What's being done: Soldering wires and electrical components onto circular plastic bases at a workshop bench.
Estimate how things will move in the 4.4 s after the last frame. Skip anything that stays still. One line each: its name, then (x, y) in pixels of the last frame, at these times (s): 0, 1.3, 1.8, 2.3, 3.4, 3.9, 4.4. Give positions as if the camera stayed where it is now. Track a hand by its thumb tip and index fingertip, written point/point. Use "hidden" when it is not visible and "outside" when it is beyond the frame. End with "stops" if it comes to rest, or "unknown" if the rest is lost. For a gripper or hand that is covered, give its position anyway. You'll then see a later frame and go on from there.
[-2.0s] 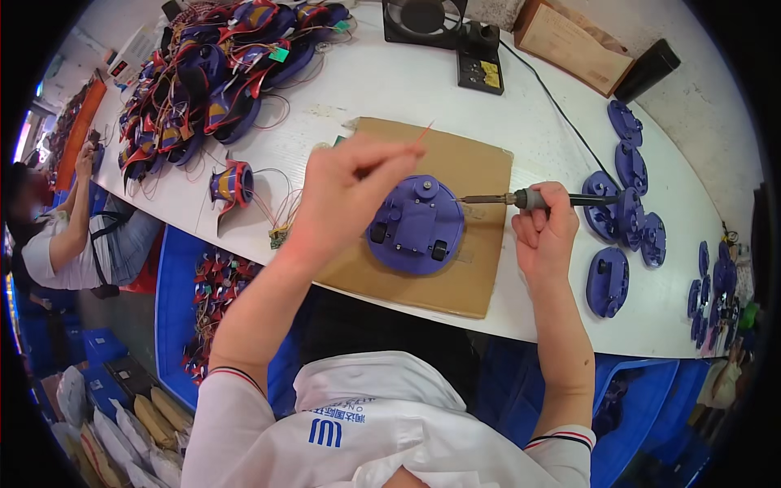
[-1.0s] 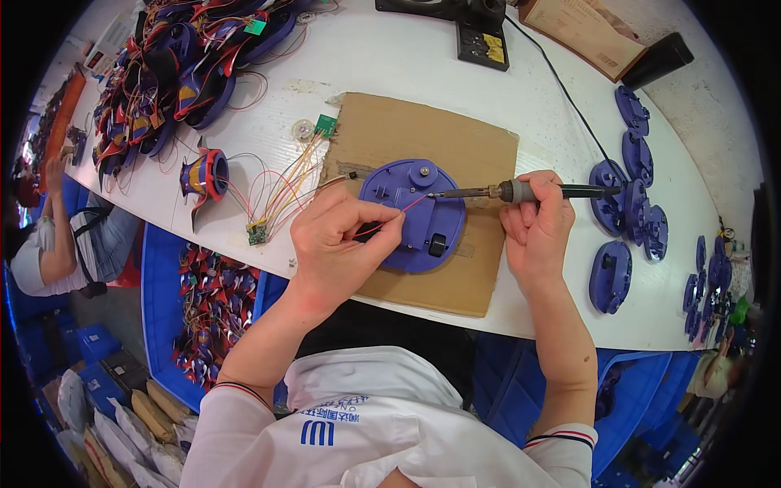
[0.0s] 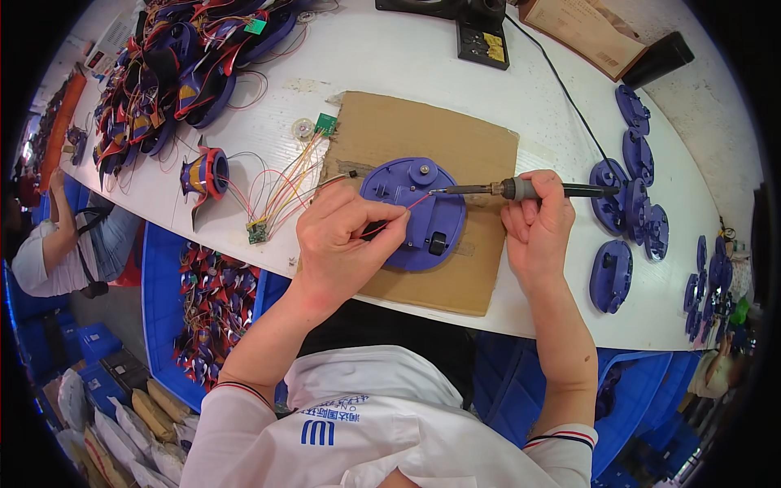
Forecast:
soldering iron: (520, 189) (543, 183) (541, 181) (543, 183) (548, 183) (548, 182) (542, 190)
red and purple toy shell with wires: (205, 173) (188, 158) (196, 151) (166, 190) (173, 190) stops
left hand: (390, 219)/(395, 219) (272, 170)/(258, 174) (254, 161)/(252, 158) (248, 169)/(231, 183) (194, 48)/(198, 40) unknown
right hand: (544, 175)/(528, 180) (563, 176)/(551, 174) (559, 173)/(548, 176) (562, 174)/(550, 172) (566, 173)/(553, 173) (567, 171)/(555, 170) (564, 177)/(550, 181)

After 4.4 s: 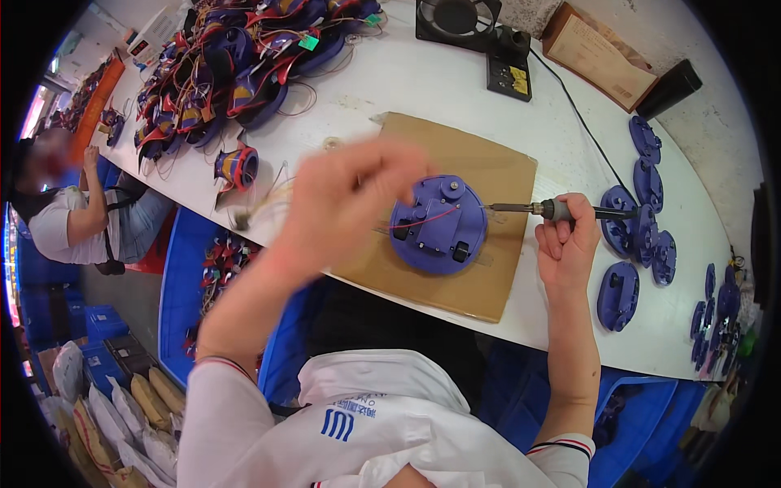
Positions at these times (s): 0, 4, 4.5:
soldering iron: (555, 210) (522, 224) (561, 210)
left hand: (411, 170)/(426, 166) (398, 271)/(401, 277) (414, 289)/(417, 277)
right hand: (576, 199)/(563, 202) (546, 210)/(532, 214) (584, 202)/(569, 199)

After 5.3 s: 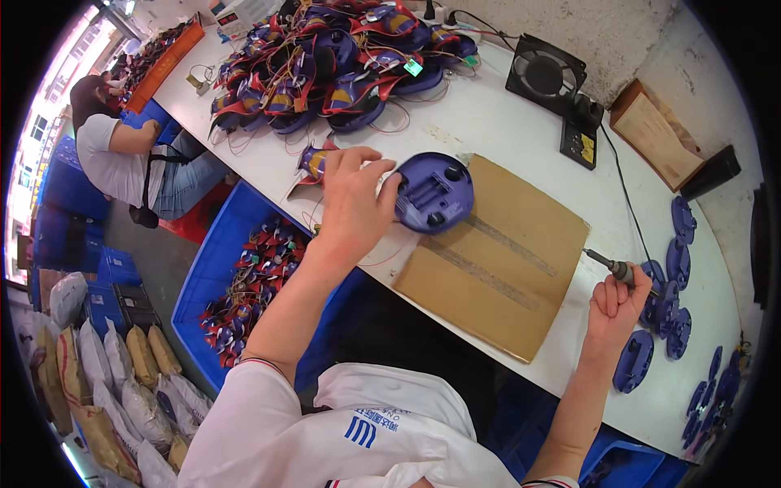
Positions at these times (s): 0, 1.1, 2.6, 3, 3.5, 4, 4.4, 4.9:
soldering iron: (621, 271) (611, 272) (694, 246) (682, 255) (620, 265) (627, 271) (649, 265) (642, 262)
round purple plastic base: (432, 193) (437, 45) hidden hidden hidden hidden hidden hidden
red and purple toy shell with wires: (315, 163) (405, 32) hidden hidden hidden hidden hidden hidden
round purple plastic base: (668, 307) (668, 307) (635, 300) (582, 280) (511, 263) (488, 261) stops
left hand: (400, 181)/(391, 153) (434, 73)/(412, 13) (624, 310)/(636, 271) (549, 279)/(595, 249) (496, 296)/(516, 223) (417, 248)/(426, 218) (213, 296)/(210, 302) (216, 305)/(216, 298)
right hand: (637, 268)/(630, 266) (627, 269)/(620, 268) (702, 240)/(697, 247) (692, 251)/(686, 254) (637, 262)/(629, 261) (640, 275)/(635, 270) (656, 266)/(648, 266) (648, 262)/(641, 260)

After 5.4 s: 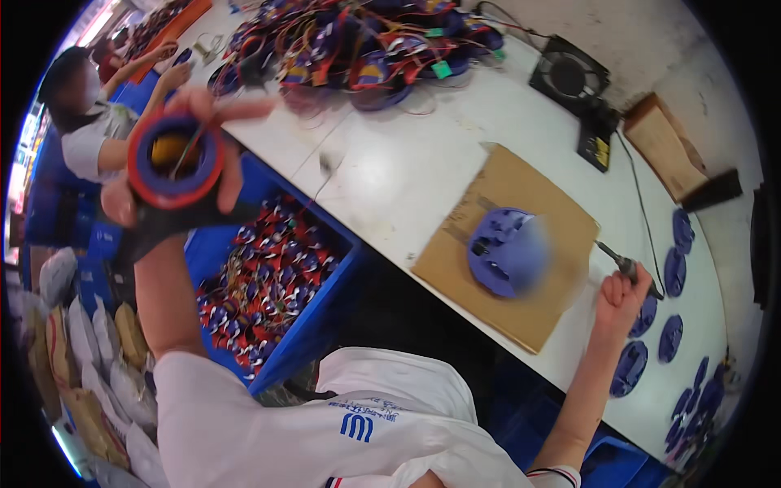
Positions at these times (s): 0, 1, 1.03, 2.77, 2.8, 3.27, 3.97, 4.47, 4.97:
soldering iron: (627, 267) (630, 266) (629, 267) (562, 272) (562, 272) (562, 271) (565, 273) (596, 262) (585, 261)
red and purple toy shell with wires: (177, 161) (315, 116) stops
left hand: (125, 225)/(224, 76) (517, 109)/(503, 94) (517, 108)/(503, 94) (460, 270)/(465, 275) (461, 270)/(465, 275) (463, 269)/(467, 273) (466, 270)/(469, 273) (453, 271)/(463, 263) (502, 238)/(511, 241)
right hand: (639, 264)/(634, 269) (641, 264)/(635, 264) (641, 264)/(635, 264) (582, 261)/(574, 263) (582, 261)/(574, 263) (584, 262)/(575, 264) (588, 264)/(577, 263) (614, 259)/(602, 258) (606, 257)/(594, 256)

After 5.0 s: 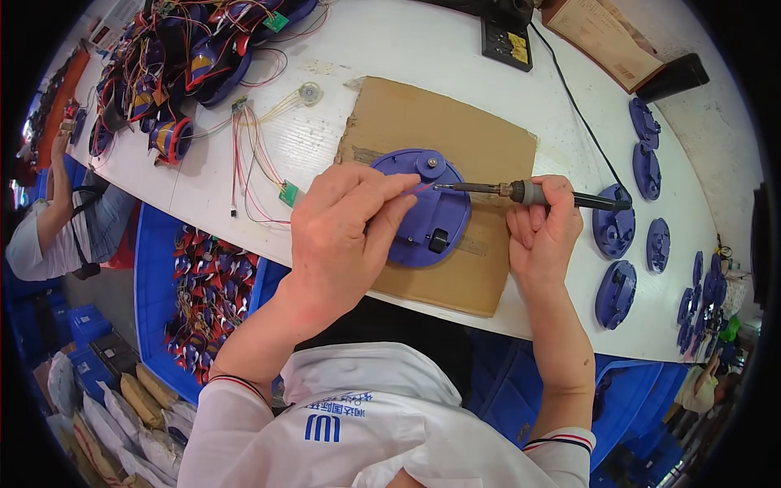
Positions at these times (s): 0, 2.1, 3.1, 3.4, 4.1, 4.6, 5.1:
soldering iron: (527, 192) (527, 192) (545, 194) (524, 194) (522, 196) (561, 190) (563, 189)
round purple plastic base: (421, 207) (421, 207) (417, 209) (419, 209) (419, 209) (414, 213) (223, 157)
left hand: (392, 199)/(403, 201) (404, 201)/(409, 207) (426, 238)/(421, 185) (410, 200)/(407, 196) (409, 200)/(406, 198) (420, 241)/(408, 159) (197, 124)/(147, 123)
right hand: (554, 180)/(537, 183) (554, 181)/(535, 181) (569, 186)/(555, 188) (550, 183)/(534, 186) (550, 185)/(533, 186) (583, 184)/(571, 182) (581, 184)/(575, 184)

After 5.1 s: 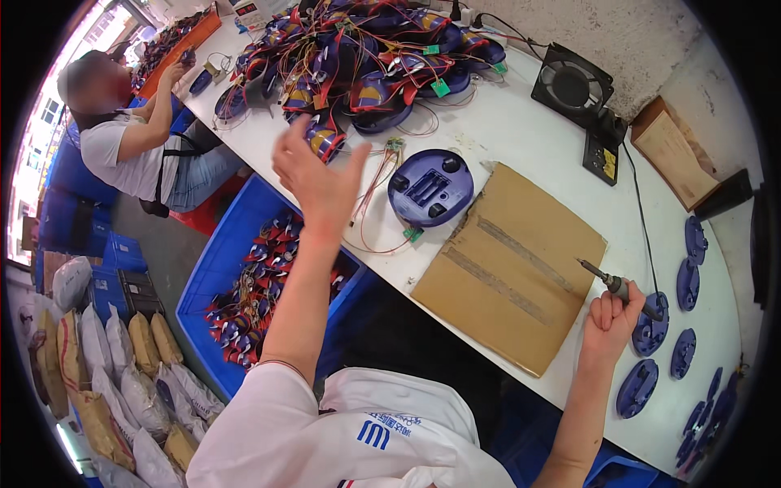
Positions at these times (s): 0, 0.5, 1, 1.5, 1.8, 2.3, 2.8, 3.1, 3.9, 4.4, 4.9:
soldering iron: (617, 287) (614, 283) (615, 284) (611, 288) (608, 292) (601, 267) hidden hidden hidden hidden hidden
round purple plastic base: (431, 189) (431, 189) (406, 185) outside hidden hidden hidden hidden hidden hidden hidden
red and purple toy shell with wires: (323, 139) (421, 169) (381, 185) outside hidden hidden hidden hidden hidden hidden hidden
round purple plastic base: (682, 354) (682, 354) (682, 354) (682, 354) (682, 354) (682, 354) (682, 331) (665, 306) stops
round purple plastic base: (715, 383) (715, 383) (715, 383) (715, 383) (715, 383) (715, 383) (715, 383) (715, 383) (715, 373) (692, 309) (668, 279)
round purple plastic base: (706, 413) (706, 413) (706, 413) (706, 413) (706, 413) (706, 413) (706, 413) (706, 413) (705, 410) (690, 353) (642, 335)
round purple plastic base: (688, 442) (688, 442) (688, 442) (688, 442) (688, 442) (688, 442) (688, 442) (688, 442) (684, 437) (669, 400) (647, 393)
round purple plastic base: (696, 416) (696, 416) (696, 416) (696, 416) (696, 416) (696, 416) (696, 416) (696, 416) (696, 416) (668, 363) (596, 369)
left hand: (354, 143)/(312, 119) (450, 190)/(425, 136) (414, 216)/(392, 147) outside (312, 3)/(295, 9) (705, 280)/(739, 261) (630, 376)/(664, 369) (685, 400)/(697, 389) (687, 431)/(704, 415) (676, 385)/(692, 367) (702, 263)/(702, 219)
right hand: (632, 285)/(627, 284) (630, 281)/(625, 282) (628, 281)/(623, 283) (627, 286)/(622, 286) (619, 289)/(614, 291) (612, 261)/(599, 264) (599, 233)/(595, 221) (588, 224)/(576, 228) (649, 247)/(613, 218) (583, 230)/(556, 232) (570, 239)/(557, 244)

